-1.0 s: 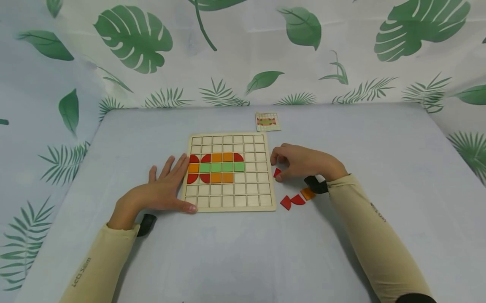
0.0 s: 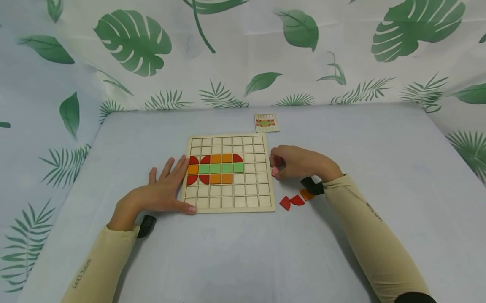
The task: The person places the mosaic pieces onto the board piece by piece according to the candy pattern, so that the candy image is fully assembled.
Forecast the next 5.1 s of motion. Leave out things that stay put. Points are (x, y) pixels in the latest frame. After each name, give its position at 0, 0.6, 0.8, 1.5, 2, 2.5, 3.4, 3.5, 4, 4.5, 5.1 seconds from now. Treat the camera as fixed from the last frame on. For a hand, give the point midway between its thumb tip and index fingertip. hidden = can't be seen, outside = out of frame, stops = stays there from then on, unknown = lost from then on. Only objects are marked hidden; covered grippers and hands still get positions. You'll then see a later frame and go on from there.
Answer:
red quarter-circle tile: (275, 172) (270, 162) (264, 163) (242, 169) (238, 176) stops
right hand: (283, 172) (276, 165) (271, 163) (253, 168) (250, 173) (249, 175) (250, 180) (251, 180) (259, 177) (265, 181) (295, 205)

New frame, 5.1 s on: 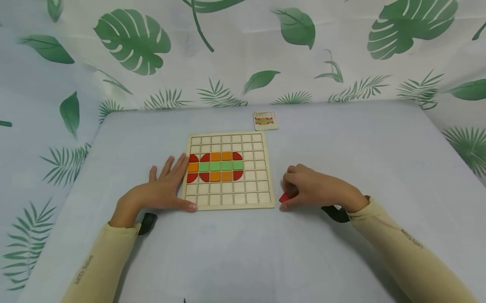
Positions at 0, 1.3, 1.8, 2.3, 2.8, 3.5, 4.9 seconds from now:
red quarter-circle tile: (284, 198) (277, 192) (277, 190) (269, 161) (245, 143) (247, 154) (247, 156)
right hand: (293, 201) (287, 193) (287, 192) (278, 161) (255, 141) (256, 150) (255, 153)

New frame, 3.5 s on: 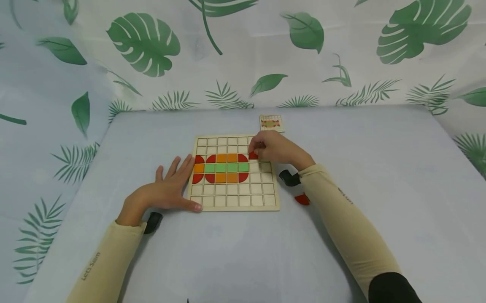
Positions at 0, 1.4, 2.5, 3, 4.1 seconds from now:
orange square tile: (310, 195) (310, 195) (310, 195) (312, 194) (275, 158)
right hand: (262, 152) (261, 156) (295, 171) (318, 193) (285, 158)

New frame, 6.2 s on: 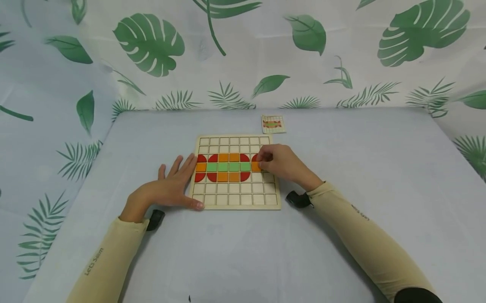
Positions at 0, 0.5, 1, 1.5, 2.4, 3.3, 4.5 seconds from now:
red quarter-circle tile: (303, 199) (303, 199) (303, 199) (303, 199) (299, 193) (288, 174) (258, 175)
right hand: (267, 164) (266, 164) (266, 166) (271, 166) (306, 195) (296, 178) (267, 175)

